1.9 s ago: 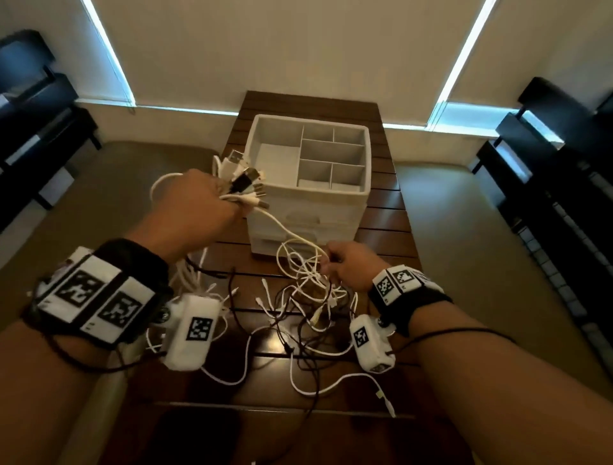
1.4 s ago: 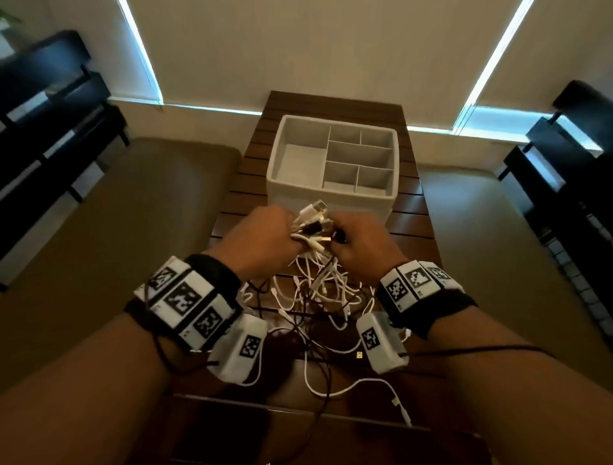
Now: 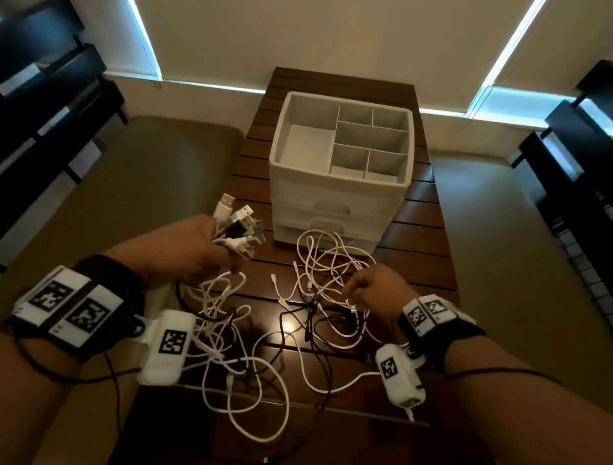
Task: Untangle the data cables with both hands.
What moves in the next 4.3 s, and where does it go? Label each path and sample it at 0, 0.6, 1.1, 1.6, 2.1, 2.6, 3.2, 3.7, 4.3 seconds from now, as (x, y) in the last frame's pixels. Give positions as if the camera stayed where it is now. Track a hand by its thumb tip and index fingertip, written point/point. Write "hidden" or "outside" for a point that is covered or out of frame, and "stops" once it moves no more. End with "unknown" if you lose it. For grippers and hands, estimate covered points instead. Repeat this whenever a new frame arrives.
bunch of white and black data cables: (263, 297) (270, 295) (273, 293) (308, 266) (320, 261) (311, 269) (291, 268) (277, 263) (289, 261)
left hand: (242, 264)/(238, 269) (268, 266)/(256, 271) (277, 266)/(267, 275) (306, 234)/(304, 234) (337, 222)/(339, 231) (327, 198)/(331, 213) (267, 164)/(269, 181) (279, 167)/(284, 187) (260, 181)/(263, 193)
right hand: (357, 294)/(345, 298) (359, 286)/(362, 285) (352, 281)/(358, 282) (358, 220)/(355, 223) (350, 210)/(349, 212) (322, 259)/(319, 242) (379, 251)/(370, 260) (302, 251)/(306, 259) (324, 243)/(330, 243)

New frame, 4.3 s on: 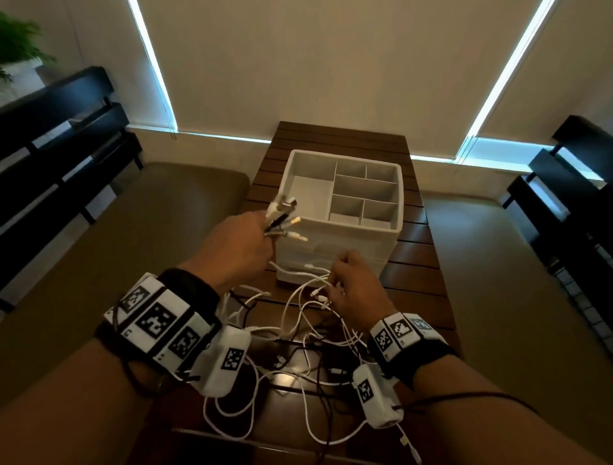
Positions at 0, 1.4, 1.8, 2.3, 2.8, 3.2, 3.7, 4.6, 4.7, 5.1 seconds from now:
bunch of white and black data cables: (292, 302) (299, 319) (306, 317) (277, 303) (281, 294) (271, 304) (311, 309) (302, 308) (302, 308) (295, 313)
left hand: (268, 230)/(270, 241) (269, 252)/(260, 260) (304, 266)/(297, 276) (268, 221)/(264, 228) (294, 230)/(288, 237) (247, 222)/(236, 222) (314, 266)/(305, 275) (312, 248)/(309, 250) (312, 248)/(307, 251) (304, 251)/(299, 254)
right hand: (324, 285)/(329, 285) (328, 285)/(339, 292) (330, 295)/(336, 297) (353, 303)/(350, 296) (305, 289)/(306, 283) (334, 289)/(338, 290) (320, 292)/(322, 296) (334, 312)/(331, 299) (323, 306)/(319, 281) (322, 274)/(324, 264)

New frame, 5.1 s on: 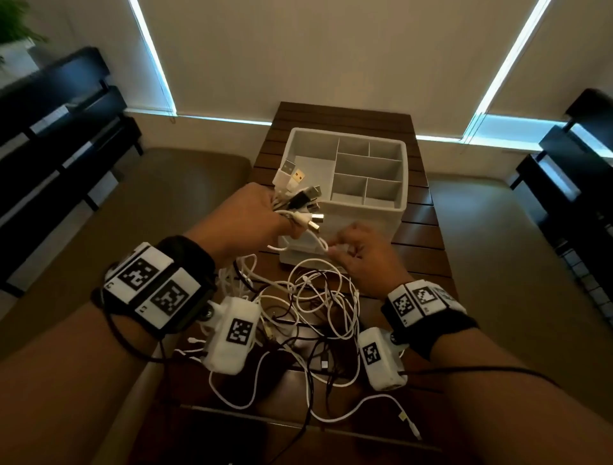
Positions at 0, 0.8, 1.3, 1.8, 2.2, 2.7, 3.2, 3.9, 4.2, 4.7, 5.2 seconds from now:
bunch of white and black data cables: (297, 292) (245, 292) (275, 327) (279, 314) (306, 301) (303, 315) (295, 307) (287, 302) (305, 305) (300, 302) (286, 299)
left hand: (304, 229)/(299, 233) (228, 188)/(214, 196) (270, 278)/(261, 287) (286, 267)/(273, 274) (313, 254)/(304, 267) (329, 261)/(332, 269) (300, 229)/(300, 257) (303, 224)/(293, 234) (310, 245)/(294, 250) (311, 246)/(302, 247) (303, 217)/(284, 227)
right hand: (324, 254)/(326, 244) (296, 390)/(289, 395) (337, 295)/(334, 299) (334, 290)/(345, 297) (319, 280)/(332, 288) (301, 293)/(308, 278) (305, 298)/(310, 287) (331, 272)/(334, 285) (317, 267)/(320, 273) (318, 255)/(315, 260) (332, 272)/(329, 273)

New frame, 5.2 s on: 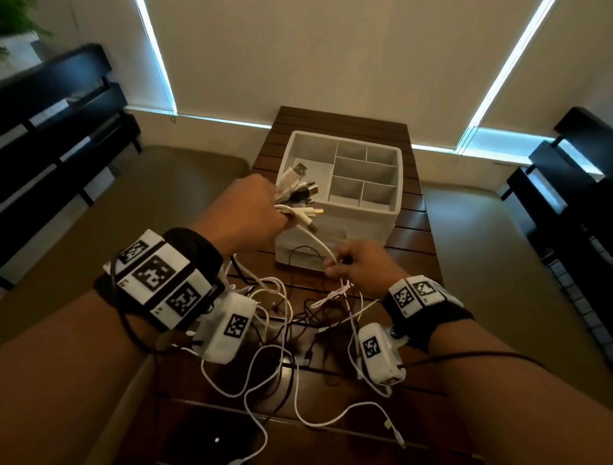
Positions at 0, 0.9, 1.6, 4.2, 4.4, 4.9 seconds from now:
bunch of white and black data cables: (283, 292) (265, 271) (292, 285) hidden hidden hidden
left hand: (302, 214)/(284, 222) (269, 149)/(247, 163) (318, 219)/(296, 221) unknown
right hand: (327, 270)/(325, 270) (339, 253)/(337, 249) (309, 254)/(309, 249) unknown

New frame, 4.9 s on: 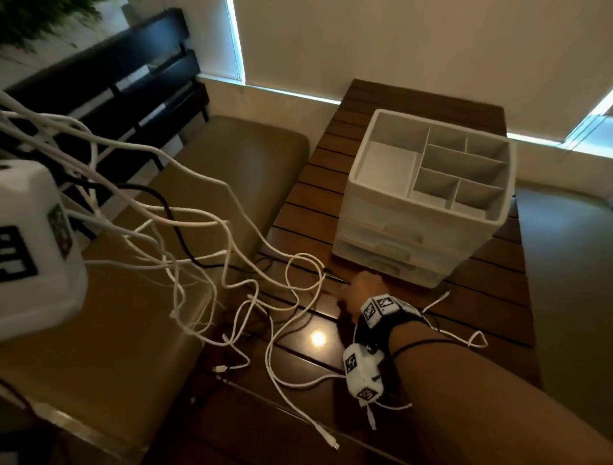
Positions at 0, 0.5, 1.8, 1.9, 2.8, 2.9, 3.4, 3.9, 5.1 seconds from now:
bunch of white and black data cables: hidden hidden (325, 300) (322, 301) (353, 290) (352, 291) (337, 288) (320, 280) (322, 294)

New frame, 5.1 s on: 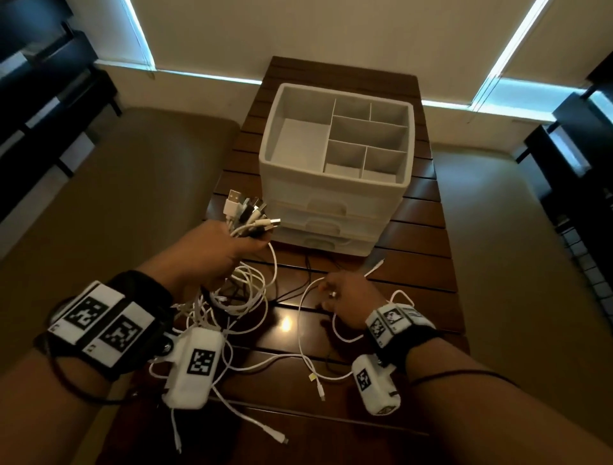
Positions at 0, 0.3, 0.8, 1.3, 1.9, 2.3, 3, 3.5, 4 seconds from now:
bunch of white and black data cables: (238, 283) (214, 286) (236, 277) (274, 305) (273, 319) (277, 312) (305, 296) (308, 293) (306, 290)
left hand: (267, 241)/(245, 258) (235, 234)/(222, 253) (267, 228)/(246, 245) (310, 264)/(290, 286) (317, 281)/(301, 293) (312, 274)/(286, 290) (340, 300)/(333, 298) (334, 300)/(319, 292) (338, 297)/(317, 287)
right hand: (324, 301)/(319, 291) (303, 292)/(297, 283) (311, 290)/(300, 270) (423, 331)/(424, 332) (376, 354)/(383, 351) (349, 341)/(352, 338) (347, 317)/(340, 307) (442, 318)/(442, 306) (431, 279)/(436, 292)

